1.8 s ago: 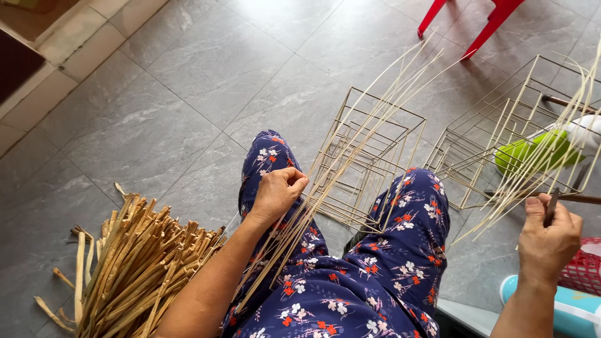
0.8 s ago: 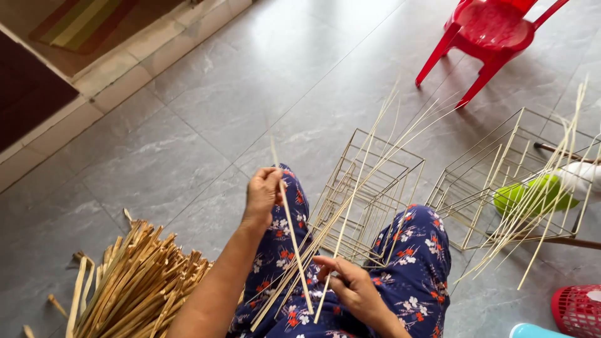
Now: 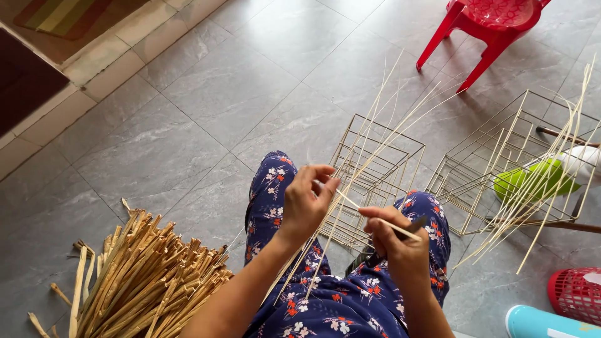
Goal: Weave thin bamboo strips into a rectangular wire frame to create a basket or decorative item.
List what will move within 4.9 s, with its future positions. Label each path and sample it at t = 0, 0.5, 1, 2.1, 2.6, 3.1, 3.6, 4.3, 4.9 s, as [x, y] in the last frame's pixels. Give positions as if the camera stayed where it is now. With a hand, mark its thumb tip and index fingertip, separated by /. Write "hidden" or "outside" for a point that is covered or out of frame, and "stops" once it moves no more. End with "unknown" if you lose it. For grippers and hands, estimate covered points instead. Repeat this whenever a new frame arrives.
black-handled knife: [409, 230] [376, 240] [360, 253] [352, 228] [334, 206] [334, 201] [413, 159] [486, 228] [479, 209]
thin bamboo strip: [355, 205] [358, 194] [351, 200] [326, 189] [299, 113] [257, 78] [283, 29] [331, 54] [458, 229]
left hand: [338, 180]/[332, 174] [354, 208]/[356, 195] [352, 209]/[351, 198] [338, 190]/[329, 142] [251, 23]/[270, 43] outside/[33, 24] outside/[6, 71] [152, 136]/[173, 143] [419, 262]/[439, 253]
right hand: [375, 219]/[365, 210] [392, 218]/[363, 183] [368, 228]/[359, 198] [352, 196]/[344, 175] [315, 164]/[310, 153] [313, 160]/[310, 154] [406, 104]/[403, 96] [509, 172]/[491, 170] [460, 195]/[461, 179]

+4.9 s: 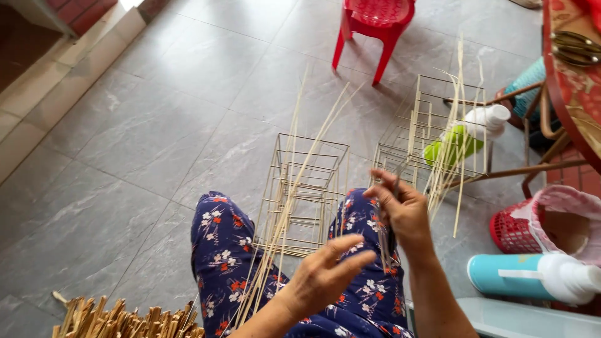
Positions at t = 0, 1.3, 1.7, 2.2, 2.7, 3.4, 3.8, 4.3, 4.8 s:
black-handled knife: [394, 197] [432, 244] [355, 261] [312, 244] [305, 259] [352, 270] [363, 263] [365, 284] [361, 284]
thin bamboo strip: [383, 221] [434, 151] hidden hidden hidden hidden hidden hidden hidden
thin bamboo strip: hidden hidden [273, 215] [275, 210] [219, 227] [339, 231] [342, 208] [329, 209] [327, 210]
left hand: [356, 266]/[369, 254] [274, 222]/[266, 224] [272, 226]/[267, 233] [275, 228]/[277, 227] [218, 246]/[231, 213] [325, 206]/[321, 191] [344, 259]/[357, 257] [345, 238]/[350, 220] [348, 240]/[353, 222]
right hand: [375, 189]/[373, 173] [427, 192]/[428, 185] [336, 232]/[327, 225] [298, 245]/[290, 242] [274, 238]/[273, 215] [337, 245]/[330, 256] [361, 228]/[348, 242] [373, 259]/[359, 226] [366, 255]/[355, 231]

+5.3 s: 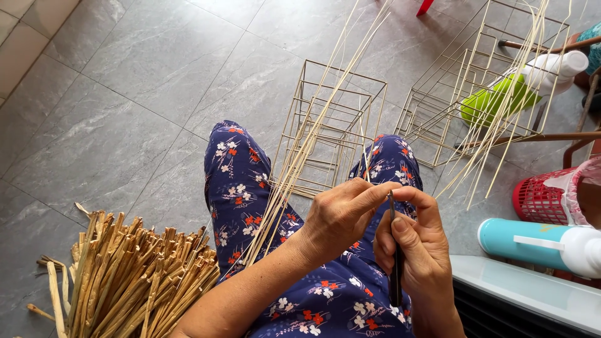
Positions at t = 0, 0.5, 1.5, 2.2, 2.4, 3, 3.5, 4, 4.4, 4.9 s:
black-handled knife: [394, 249] [401, 247] [376, 206] [418, 176] [433, 187] [403, 222] [407, 220] [407, 210] [435, 223] [405, 245]
thin bamboo strip: [365, 167] [366, 167] [371, 176] [396, 183] [402, 180] [424, 159] [397, 172] [388, 185] [341, 159] [372, 186]
left hand: [380, 199]/[396, 182] [379, 195]/[395, 183] [354, 189]/[355, 205] [320, 249]/[311, 264] [298, 255]/[290, 267] [369, 227]/[371, 195] [373, 192]/[387, 201] [369, 207]/[378, 222] [343, 175]/[355, 180] [388, 181]/[396, 173]
right hand: [401, 221]/[393, 195] [407, 217]/[396, 193] [382, 214]/[381, 194] [416, 173]/[439, 142] [431, 166]/[460, 136] [402, 191]/[399, 168] [405, 186]/[402, 163] [407, 178]/[403, 161] [476, 167]/[455, 152] [402, 197]/[394, 199]

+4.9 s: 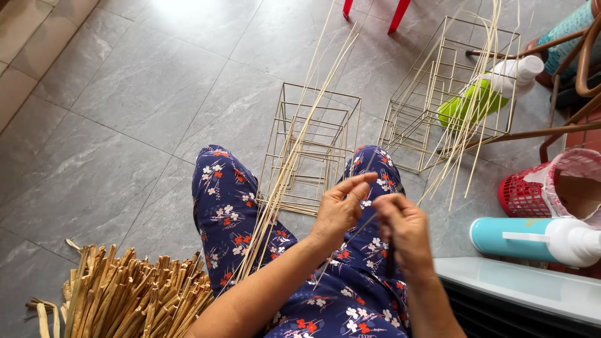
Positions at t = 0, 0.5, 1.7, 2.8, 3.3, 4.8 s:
black-handled knife: [391, 249] [481, 229] [457, 231] [435, 284] [436, 254] [395, 256]
thin bamboo strip: [353, 192] [341, 171] [470, 169] [448, 205] hidden hidden
thin bamboo strip: hidden hidden hidden hidden [281, 187] [365, 213]
left hand: [368, 187]/[376, 178] [338, 144]/[342, 130] [314, 181]/[318, 171] [278, 205]/[282, 192] [274, 207]/[263, 208] [347, 210]/[353, 193]
right hand: [383, 201]/[377, 204] [457, 228]/[471, 218] [456, 181]/[449, 174] [432, 241]/[425, 242] [421, 247]/[423, 247] [373, 232]/[365, 218]

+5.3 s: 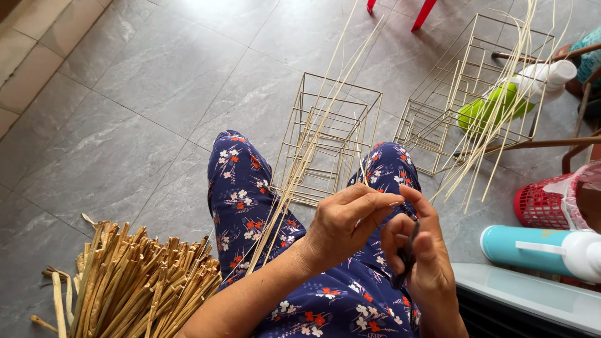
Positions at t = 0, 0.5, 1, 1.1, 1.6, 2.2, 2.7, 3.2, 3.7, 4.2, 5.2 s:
black-handled knife: [407, 255] [399, 264] [398, 262] [399, 262] [397, 259] [363, 237] [363, 282] [390, 235] [347, 208] [415, 224] [471, 220]
thin bamboo strip: [363, 177] [363, 177] [363, 178] [363, 178] [365, 178] [367, 195] [353, 200] [386, 184] [389, 166] [406, 170] [315, 149]
left hand: [392, 211]/[397, 199] [391, 212]/[402, 198] [389, 210]/[400, 195] [388, 210]/[399, 195] [388, 215]/[394, 198] [338, 211]/[343, 226] [332, 250]/[327, 270] [291, 309]/[275, 324] [333, 226]/[342, 242] [293, 263]/[288, 286] [250, 260]/[264, 266]
right hand: [430, 236]/[405, 190] [411, 235]/[405, 205] [408, 231]/[403, 205] [410, 230]/[403, 208] [405, 233]/[399, 211] [368, 243]/[367, 221] [347, 248]/[338, 222] [384, 198]/[375, 180] [351, 217]/[347, 197] [405, 181]/[399, 169] [510, 163]/[501, 156]

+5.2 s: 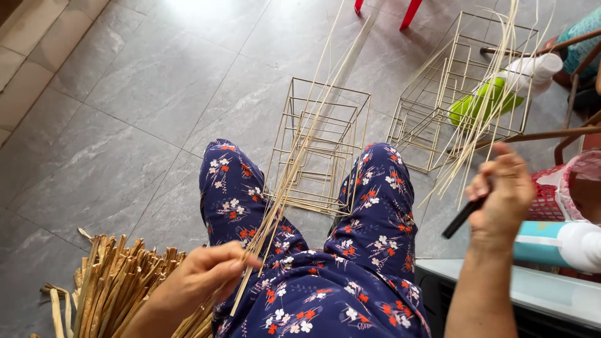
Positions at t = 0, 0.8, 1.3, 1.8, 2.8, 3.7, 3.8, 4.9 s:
black-handled knife: [464, 216] [492, 238] [430, 244] [378, 249] [401, 269] [395, 265] [393, 260] [401, 272]
thin bamboo strip: [305, 150] [335, 171] [337, 160] [370, 156] [390, 157] [402, 154] [388, 172] [362, 184]
left hand: [243, 266]/[259, 272] [341, 182]/[348, 170] [343, 183]/[348, 167] [372, 186]/[374, 165] [265, 140]/[260, 125] [272, 184]/[269, 182] [282, 200]/[275, 196] [396, 218]/[403, 202]
right hand: [500, 157]/[492, 151] [510, 180]/[498, 179] unknown

